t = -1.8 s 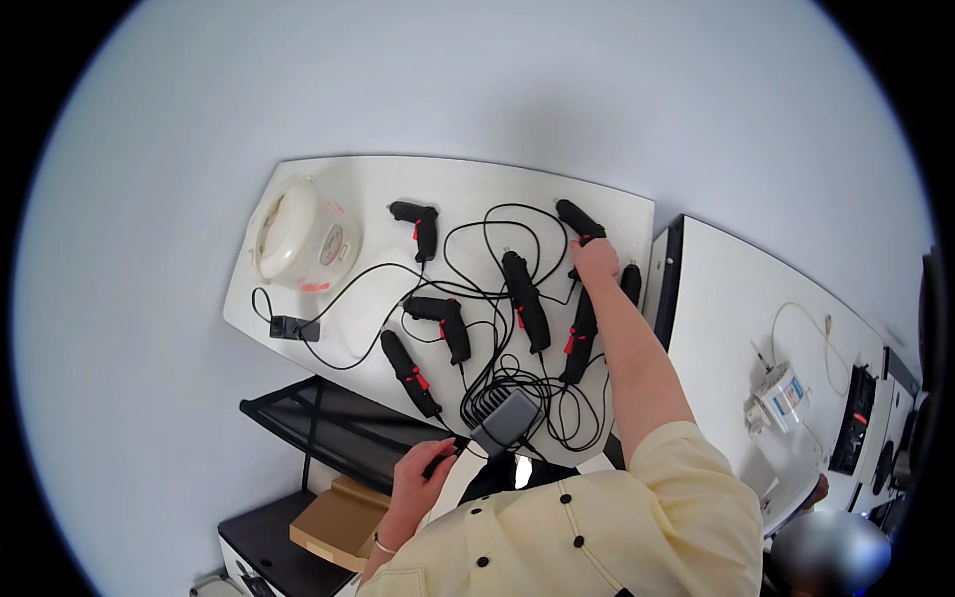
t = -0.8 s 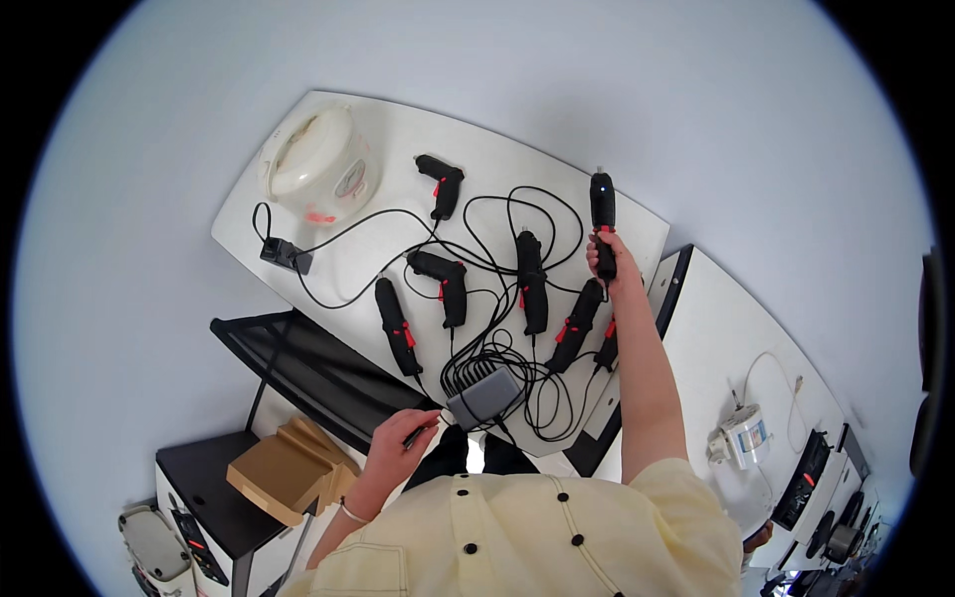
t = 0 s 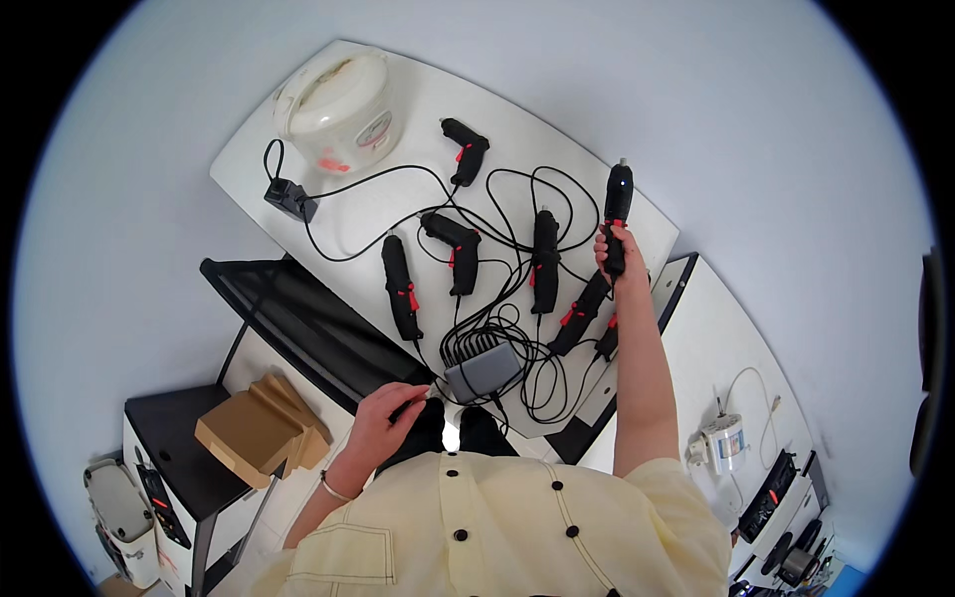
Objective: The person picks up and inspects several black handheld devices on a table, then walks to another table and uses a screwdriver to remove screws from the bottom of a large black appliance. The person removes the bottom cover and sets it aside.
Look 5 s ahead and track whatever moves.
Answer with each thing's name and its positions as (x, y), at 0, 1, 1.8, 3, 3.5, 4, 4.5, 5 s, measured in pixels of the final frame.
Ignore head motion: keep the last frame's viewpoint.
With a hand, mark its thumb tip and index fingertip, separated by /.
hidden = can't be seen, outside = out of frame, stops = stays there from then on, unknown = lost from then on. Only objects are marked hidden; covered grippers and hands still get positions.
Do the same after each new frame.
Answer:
black and red pistol-grip electric screwdriver: (461, 245) (461, 245) (461, 245) (467, 246) (459, 277) (455, 294) (451, 303) (391, 351)
black charging cable: (457, 307) (457, 307) (457, 307) hidden hidden hidden (482, 397) (436, 422)
left hand: (420, 406)/(425, 389) (421, 411)/(426, 396) (432, 405)/(437, 392) (387, 404)/(392, 390) (390, 403)/(396, 391) (400, 403)/(406, 391) (423, 342)/(433, 328) (388, 348)/(401, 332)
right hand: (614, 226)/(602, 227) (603, 218)/(615, 230) (556, 251)/(558, 249) (462, 266)/(487, 274) (459, 293)/(487, 305) (464, 313)/(480, 325) (454, 340)/(476, 318) (409, 412)/(432, 380)

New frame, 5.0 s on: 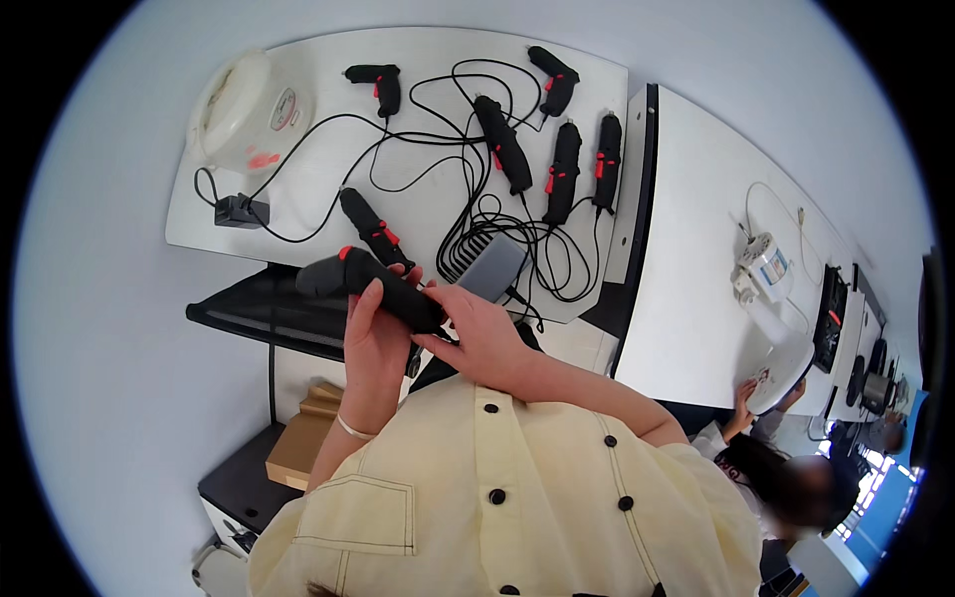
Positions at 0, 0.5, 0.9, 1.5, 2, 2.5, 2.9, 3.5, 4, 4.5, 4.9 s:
black and red pistol-grip electric screwdriver: (369, 281) (380, 268) (382, 267) (361, 294) (352, 294) (353, 291) (353, 284) (344, 296) (341, 287) (175, 323) (229, 319)
black charging cable: (452, 337) (456, 332) (451, 322) (452, 349) (454, 346) (447, 340) (443, 335) (458, 351) (462, 340) (561, 220) (573, 228)
left hand: (368, 281)/(378, 262) (365, 267)/(395, 257) (358, 261)/(389, 250) (353, 298)/(378, 277) (352, 291)/(385, 281) (345, 287)/(379, 276) (341, 281)/(371, 267) (329, 311)/(356, 261) (314, 267)/(351, 231) (145, 327)/(163, 281) (205, 320)/(237, 273)
right hand: (420, 339)/(429, 295) (440, 339)/(455, 333) (442, 335)/(458, 331) (440, 360)/(456, 353) (446, 352)/(460, 349) (440, 351)/(457, 347) (439, 345)/(458, 343) (429, 360)/(442, 370) (432, 348)/(441, 362) (556, 224)/(561, 222) (574, 233)/(580, 229)

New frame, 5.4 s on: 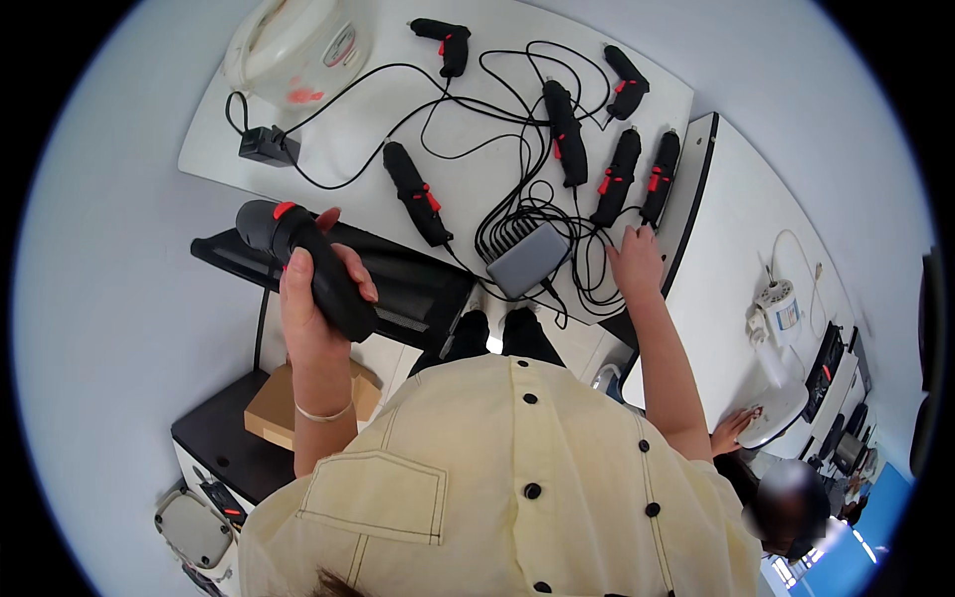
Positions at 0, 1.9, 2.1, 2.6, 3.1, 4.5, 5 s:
black and red pistol-grip electric screwdriver: (304, 255) (533, 524) (511, 534) (485, 556) (487, 572) outside outside
left hand: (291, 249)/(338, 213) (529, 529)/(554, 514) (525, 544)/(548, 531) (544, 569)/(554, 565) outside outside outside
right hand: (613, 247)/(628, 240) (517, 525)/(528, 524) (502, 530)/(507, 530) (479, 552)/(478, 551) (473, 570)/(472, 569) outside outside

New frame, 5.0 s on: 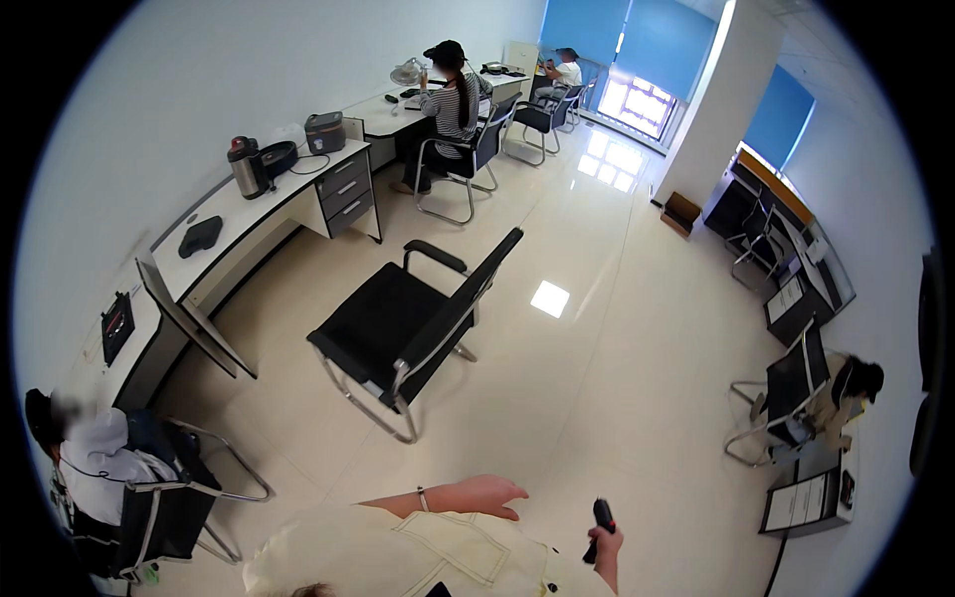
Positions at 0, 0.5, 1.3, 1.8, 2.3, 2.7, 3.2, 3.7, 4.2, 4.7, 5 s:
black and red pistol-grip electric screwdriver: (603, 524) (648, 418) (677, 301) (666, 237) (655, 197) (654, 185) (653, 172) (653, 160) (655, 153) (659, 141) (665, 143)
left hand: (514, 519)/(524, 499) (608, 371)/(609, 360) (648, 239)/(646, 237) (653, 196)/(649, 195) (635, 161)/(630, 162) (635, 147)/(633, 148) (633, 131)/(630, 132) (631, 122)/(630, 123) (638, 116)/(637, 117) (644, 116)/(644, 117) (651, 115)/(651, 115)
right hand: (592, 531)/(597, 529) (634, 464)/(636, 465) (674, 303)/(676, 304) (675, 258)/(676, 259) (655, 200)/(656, 200) (661, 192)/(663, 194) (651, 174)/(652, 175) (651, 160)/(652, 162) (655, 153)/(656, 155) (658, 141)/(659, 143) (659, 139)/(660, 141)

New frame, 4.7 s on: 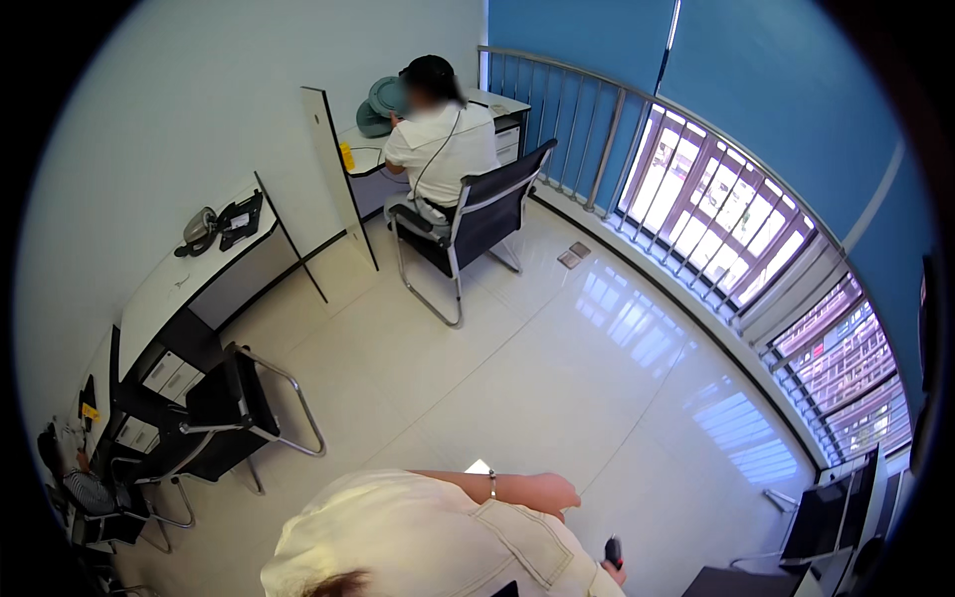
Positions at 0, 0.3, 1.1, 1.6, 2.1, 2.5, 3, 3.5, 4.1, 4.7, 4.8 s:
black and red pistol-grip electric screwdriver: (613, 555) (657, 537) (739, 490) (769, 512) (835, 444) (858, 420) (881, 431) (883, 465) (882, 495) (874, 497) (870, 499)
left hand: (557, 525)/(569, 508) (641, 481)/(647, 468) (780, 427)/(788, 425) (898, 374)/(910, 348) (905, 390)/(918, 375) (904, 374)/(915, 364) unknown
right hand: (602, 562)/(608, 559) (632, 535)/(633, 535) (726, 491)/(727, 496) (756, 510)/(751, 520) (829, 447)/(830, 448) (855, 418)/(855, 421) (880, 425)/(877, 429) (882, 461)/(879, 464) (882, 491)/(878, 493) (875, 494)/(870, 495) (870, 500)/(865, 502)

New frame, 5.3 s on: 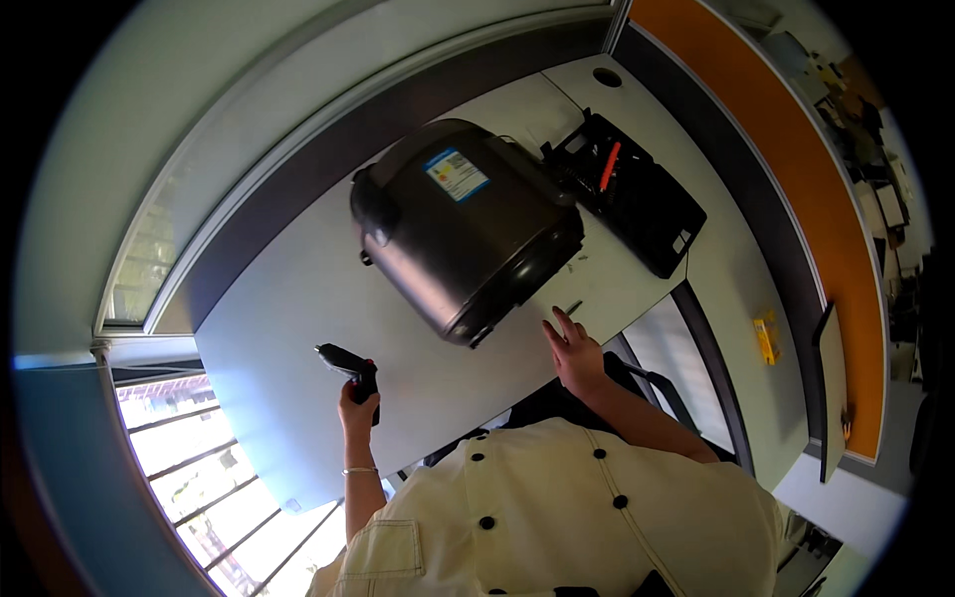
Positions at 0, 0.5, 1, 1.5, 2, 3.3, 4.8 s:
black and red pistol-grip electric screwdriver: (357, 373) (372, 386) (372, 378) (379, 377) (393, 382) (423, 414) (423, 414)
small metal screwdriver bit: (573, 307) (567, 314) (562, 312) (566, 307) (587, 303) (536, 269) (540, 281)
left hand: (376, 395)/(358, 380) (394, 404)/(378, 394) (394, 402)/(364, 388) (395, 394)/(367, 387) (408, 389)/(381, 387) (502, 285)/(473, 265) (521, 286)/(532, 279)
right hand: (557, 347)/(546, 326) (575, 331)/(563, 316) (576, 323)/(568, 315) (573, 309)/(568, 311) (589, 308)/(592, 304) (545, 281)/(555, 280) (545, 293)/(558, 299)

